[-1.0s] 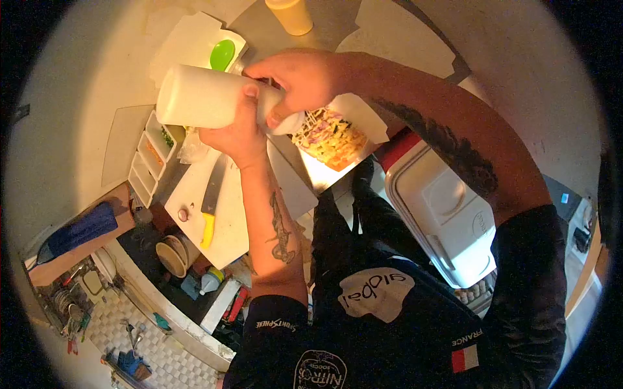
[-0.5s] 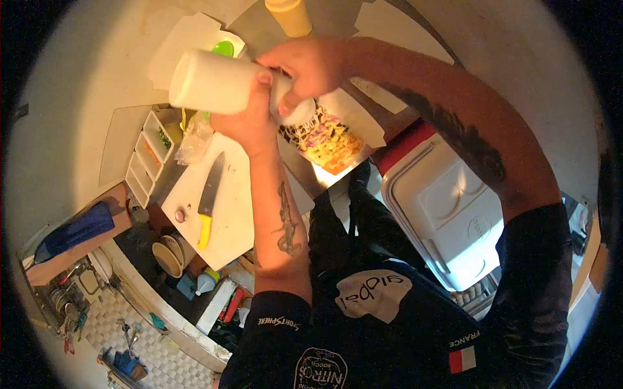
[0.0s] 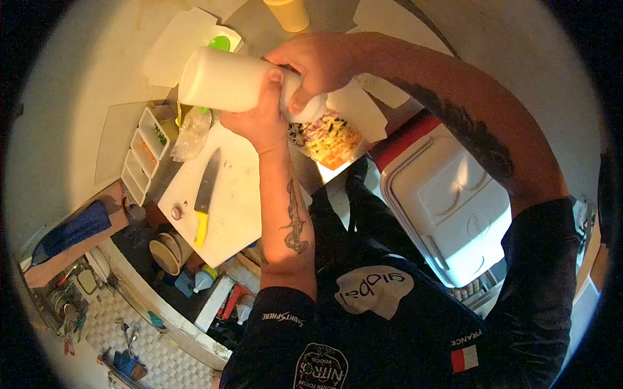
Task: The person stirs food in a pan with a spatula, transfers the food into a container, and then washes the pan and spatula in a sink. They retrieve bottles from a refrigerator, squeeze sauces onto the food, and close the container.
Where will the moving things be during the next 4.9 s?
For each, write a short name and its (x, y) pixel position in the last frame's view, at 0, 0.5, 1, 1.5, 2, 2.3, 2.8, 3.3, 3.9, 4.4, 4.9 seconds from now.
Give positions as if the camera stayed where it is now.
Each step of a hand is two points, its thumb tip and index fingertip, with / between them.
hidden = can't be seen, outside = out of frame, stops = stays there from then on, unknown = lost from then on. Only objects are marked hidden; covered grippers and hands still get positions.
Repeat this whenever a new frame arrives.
white squeeze bottle: (247, 86) (174, 105) (210, 95) (240, 108) outside stops
yellow squeeze bottle: (288, 11) (288, 11) (288, 11) (288, 11) (288, 11) (273, 6) outside stops
white takeout box filled with food: (334, 133) (334, 133) (334, 133) (334, 133) (334, 133) (334, 133) (334, 133) (334, 133) (334, 133) (334, 133) (323, 127)
dark blue cloth: (71, 231) (71, 231) (71, 231) (71, 231) (71, 231) (71, 231) (71, 231) (71, 231) (71, 231) (73, 238) (71, 260)
left hand: (273, 69)/(253, 69) (175, 87)/(173, 80) (198, 90)/(191, 87) (191, 136)/(232, 126) (202, 218)/(217, 219) (189, 228)/(195, 226) (191, 243)/(195, 246) (135, 223)/(137, 225) (87, 268)/(87, 262) (189, 268)/(185, 253) (275, 100)/(283, 97)
right hand: (300, 110)/(270, 80) (228, 118)/(207, 81) (281, 33)/(280, 14) (184, 145)/(210, 104) outside outside outside (224, 215)/(208, 200) (91, 288)/(75, 258) (102, 245)/(95, 229) (340, 165)/(344, 168)

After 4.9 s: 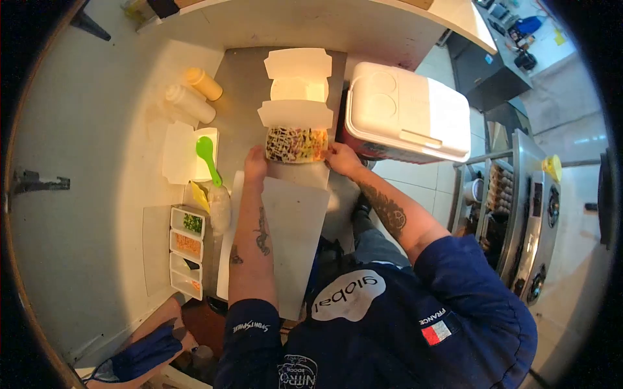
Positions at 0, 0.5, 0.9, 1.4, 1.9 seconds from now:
white takeout box filled with food: (297, 138) (287, 132) (417, 97) (430, 90) (424, 94)
left hand: (260, 145)/(263, 145) (250, 152)/(252, 150) (388, 100)/(384, 104) (394, 66)/(396, 56) (394, 66)/(390, 60)
right hand: (325, 154)/(329, 156) (328, 139)/(330, 136) (446, 112)/(441, 112) (463, 81)/(456, 74) (451, 74)/(449, 72)

